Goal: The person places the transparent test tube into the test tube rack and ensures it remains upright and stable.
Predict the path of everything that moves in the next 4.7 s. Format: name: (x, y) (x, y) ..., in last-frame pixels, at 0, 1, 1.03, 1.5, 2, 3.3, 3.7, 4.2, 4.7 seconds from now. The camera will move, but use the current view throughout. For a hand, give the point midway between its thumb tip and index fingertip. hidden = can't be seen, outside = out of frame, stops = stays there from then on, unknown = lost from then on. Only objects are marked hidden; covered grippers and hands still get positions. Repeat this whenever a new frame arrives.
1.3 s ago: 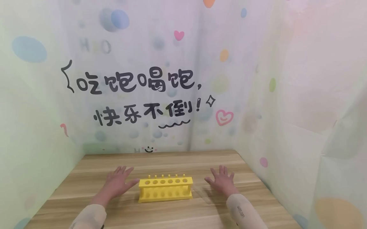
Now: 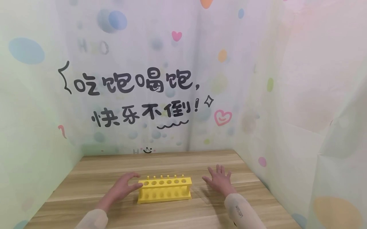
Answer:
transparent test tube: (202, 194) (202, 194) (202, 194) (202, 194) (202, 194) (199, 189) (198, 175) (199, 167) (198, 161)

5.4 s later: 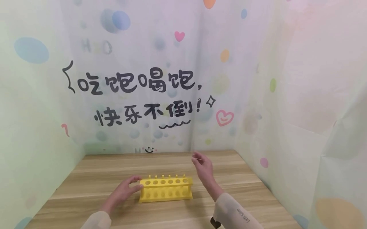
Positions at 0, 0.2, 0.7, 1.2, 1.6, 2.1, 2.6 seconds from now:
transparent test tube: (194, 158) (191, 159) (189, 160) (187, 166) (187, 173) (186, 177) (189, 178)
right hand: (192, 156) (190, 156) (187, 159) (185, 166) (185, 169) (184, 173) (187, 175)

